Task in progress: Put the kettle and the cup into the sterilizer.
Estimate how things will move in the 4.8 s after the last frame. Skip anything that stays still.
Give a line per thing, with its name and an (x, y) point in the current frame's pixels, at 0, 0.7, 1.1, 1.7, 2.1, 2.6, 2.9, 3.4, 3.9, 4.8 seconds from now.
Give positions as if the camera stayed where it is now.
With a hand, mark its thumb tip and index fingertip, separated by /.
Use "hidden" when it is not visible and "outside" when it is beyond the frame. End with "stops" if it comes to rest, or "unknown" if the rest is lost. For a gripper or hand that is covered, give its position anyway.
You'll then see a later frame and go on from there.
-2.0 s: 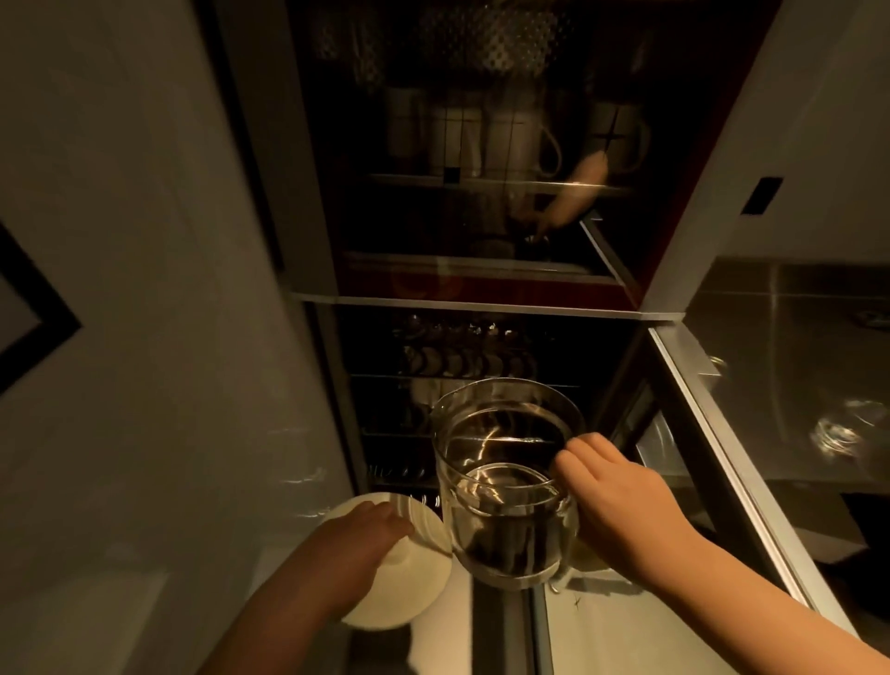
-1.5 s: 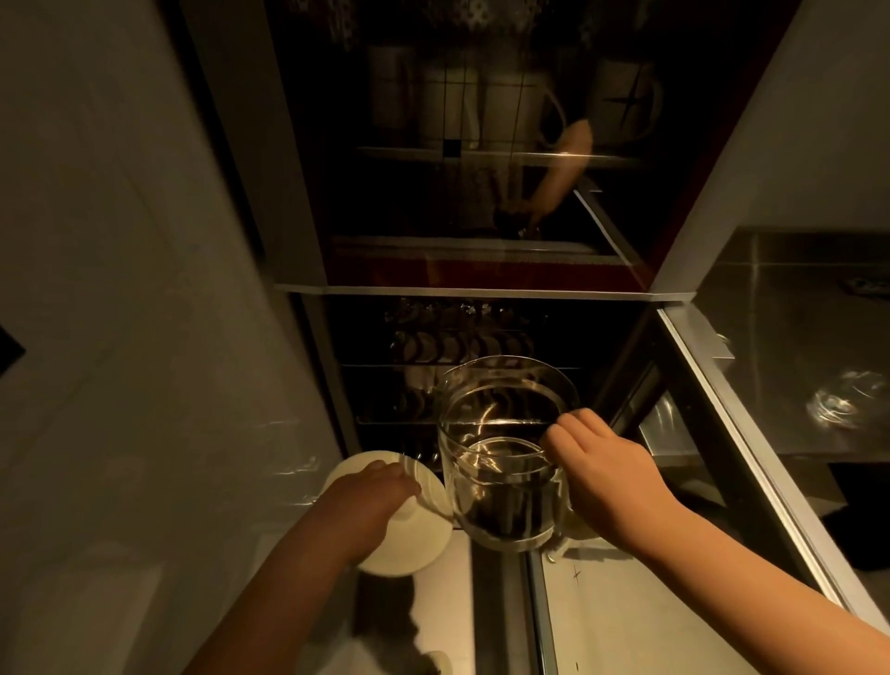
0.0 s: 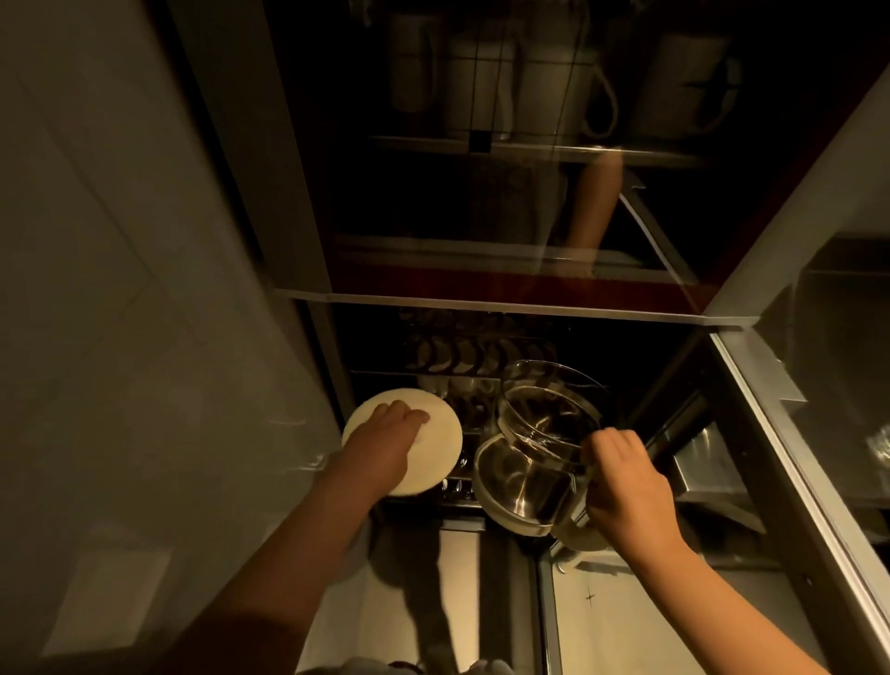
glass kettle with cream handle and base: (537, 451) (530, 431) (525, 414) (525, 423) (523, 435) (507, 445) (512, 442) (503, 443) (475, 443) (499, 421)
round cream kettle lid: (403, 441) (429, 374) (422, 369) (408, 356) stops
left hand: (396, 444)/(426, 403) (436, 383)/(441, 374) (442, 375)/(434, 351) (411, 395)/(412, 381) (521, 443)/(536, 393) (540, 457)/(539, 421) (552, 441)/(551, 411) (542, 407)/(545, 380) (529, 391)/(535, 361) (491, 454)/(490, 385)
right hand: (591, 497)/(581, 462) (579, 475)/(566, 436) (570, 443)/(561, 415) (573, 460)/(561, 424) (562, 470)/(551, 429) (557, 472)/(546, 442) (571, 459)/(552, 408) (569, 530)/(557, 491) (558, 518)/(545, 490) (514, 450)/(525, 409)

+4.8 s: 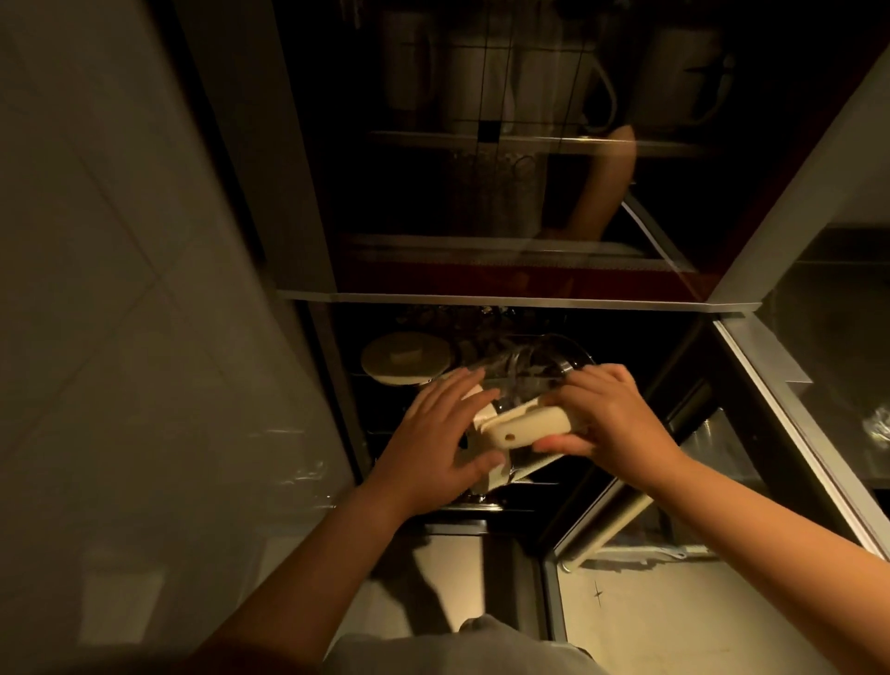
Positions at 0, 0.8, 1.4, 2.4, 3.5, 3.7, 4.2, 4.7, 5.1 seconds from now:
glass kettle with cream handle and base: (512, 415) (512, 438) (522, 453) (512, 441) (528, 403) (532, 402) (550, 384) (547, 374) (550, 369)
left hand: (506, 448)/(499, 380) (514, 410)/(525, 367) (521, 415)/(534, 360) (513, 453)/(482, 386) (532, 434)/(519, 366) (537, 431)/(525, 364) (549, 402)/(541, 341) (548, 397)/(543, 337) (534, 405)/(542, 334)
right hand: (529, 442)/(536, 402) (547, 434)/(510, 394) (540, 428)/(502, 404) (560, 445)/(545, 390) (573, 411)/(547, 392) (576, 408)/(551, 389) (588, 380)/(561, 360) (590, 366)/(560, 349) (584, 368)/(561, 336)

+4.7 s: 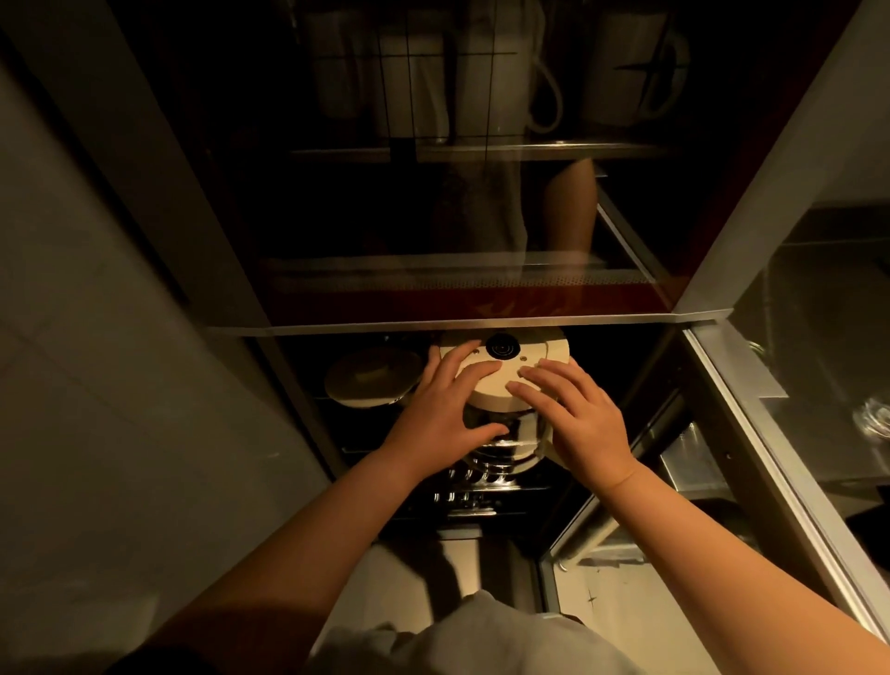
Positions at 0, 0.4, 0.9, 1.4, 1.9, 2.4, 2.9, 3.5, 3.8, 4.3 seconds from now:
glass kettle with cream handle and base: (505, 398) (511, 391) (499, 380) (500, 376) (507, 372) (511, 367) stops
left hand: (507, 423)/(500, 357) (497, 428)/(498, 354) (494, 477)/(507, 414) (506, 465)/(509, 402) (510, 457)/(513, 391) (534, 447)/(536, 377) (527, 438)/(522, 383) (543, 407)/(517, 376) (538, 402)/(512, 373) (538, 399)/(513, 373)
right hand: (549, 389)/(517, 372) (548, 386)/(521, 355) (543, 388)/(519, 338) (535, 395)/(519, 340) (536, 403)/(548, 340) (535, 391)/(558, 337) (534, 409)/(540, 337) (676, 427)/(678, 351) (669, 418)/(670, 348) (662, 411)/(670, 344)

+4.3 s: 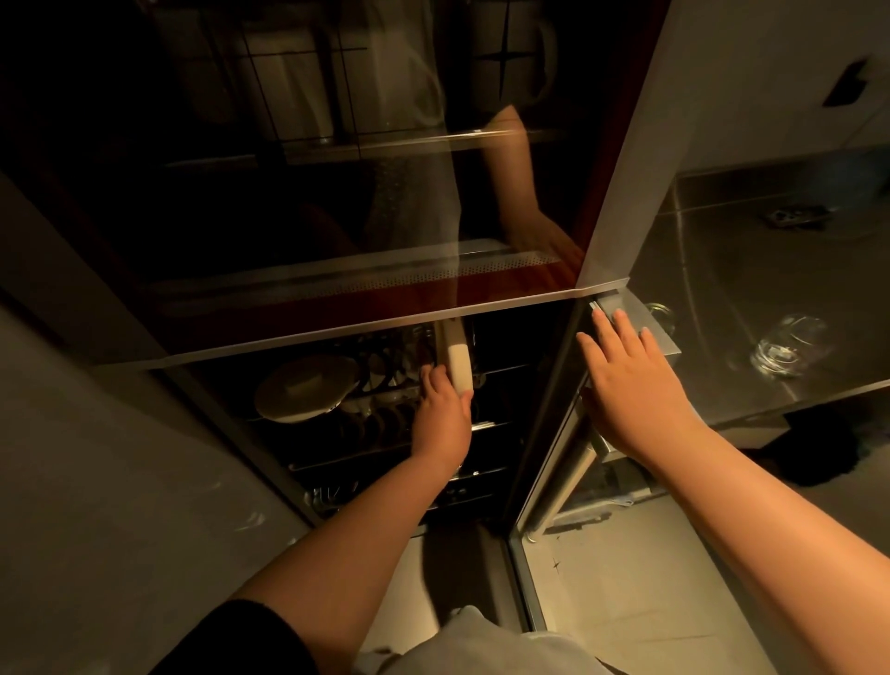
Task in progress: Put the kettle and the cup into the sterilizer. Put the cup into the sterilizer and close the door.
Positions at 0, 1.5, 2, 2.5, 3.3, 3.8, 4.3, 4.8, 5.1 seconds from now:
round cream kettle lid: (306, 388) (306, 388) (306, 388) (306, 388) (306, 388) (301, 377) (306, 368) (314, 369) (314, 369)
left hand: (469, 388)/(443, 365) (487, 425)/(481, 364) (487, 404)/(482, 354) (485, 428)/(484, 371) (347, 456)/(323, 408) (340, 450)/(322, 404) (340, 446)/(327, 404) (515, 405)/(513, 336) (616, 374)/(639, 302)
right hand: (579, 382)/(579, 317) (570, 379)/(579, 316) (570, 378)/(579, 315) (572, 383)/(579, 318) (582, 386)/(580, 321) (571, 382)/(573, 318) (564, 378)/(571, 314) (567, 369)/(578, 308) (612, 370)/(621, 308)

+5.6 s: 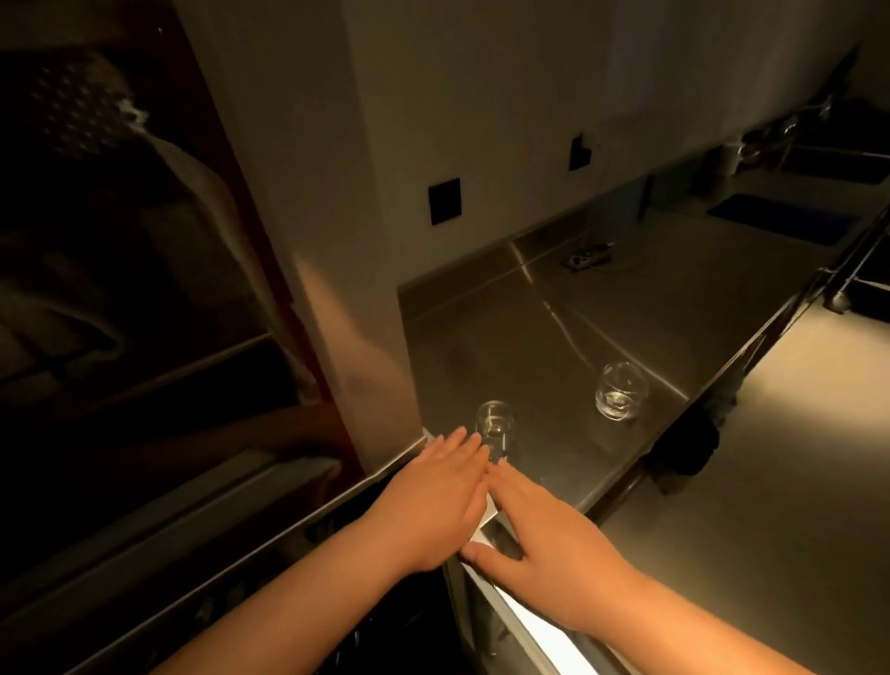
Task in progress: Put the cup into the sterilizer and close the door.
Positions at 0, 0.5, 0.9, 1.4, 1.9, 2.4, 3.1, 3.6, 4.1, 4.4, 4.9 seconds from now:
narrow clear drinking glass: (495, 427) (495, 427) (495, 427) (514, 432) (529, 418) (565, 408) outside outside outside outside outside
wide clear glass cup with sticker: (622, 391) (622, 391) (622, 391) (621, 392) (619, 387) (642, 393) (536, 508) outside outside outside outside
left hand: (487, 471)/(493, 426) (523, 436)/(513, 387) (511, 430)/(522, 391) (502, 440)/(508, 406) (526, 424)/(526, 394) (562, 414)/(564, 347) outside/(371, 574) outside outside outside outside
right hand: (458, 543)/(461, 449) (535, 466)/(542, 414) (596, 409)/(610, 372) (622, 413)/(618, 399) (637, 418)/(622, 405) (656, 451)/(648, 426) outside outside outside outside outside

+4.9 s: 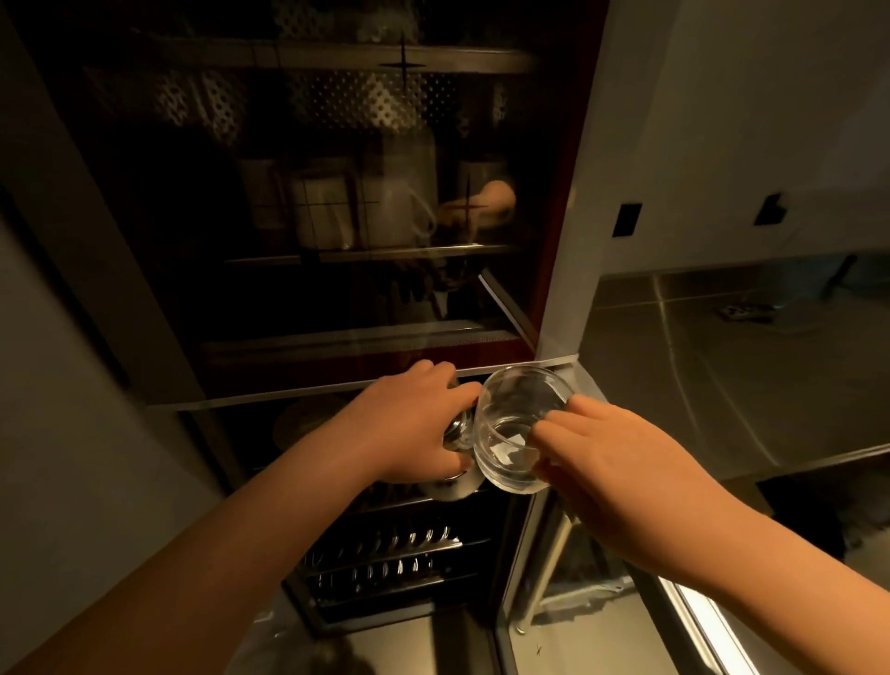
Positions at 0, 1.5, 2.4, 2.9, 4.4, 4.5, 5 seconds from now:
narrow clear drinking glass: (453, 454) (349, 453) (392, 443) (376, 438) (131, 482) (120, 490) (40, 550)
wide clear glass cup with sticker: (526, 427) (421, 379) (394, 361) (362, 352) (110, 380) (96, 383) outside
left hand: (483, 447)/(497, 385) (329, 437)/(333, 423) (366, 421)/(413, 426) (349, 419)/(406, 417) (102, 479)/(190, 442) (88, 487)/(182, 446) (3, 547)/(111, 485)
right hand: (548, 495)/(539, 478) (462, 430)/(448, 422) (434, 410)/(421, 403) (406, 392)/(385, 378) (313, 383)/(313, 391) (310, 381)/(311, 388) (312, 374)/(301, 382)

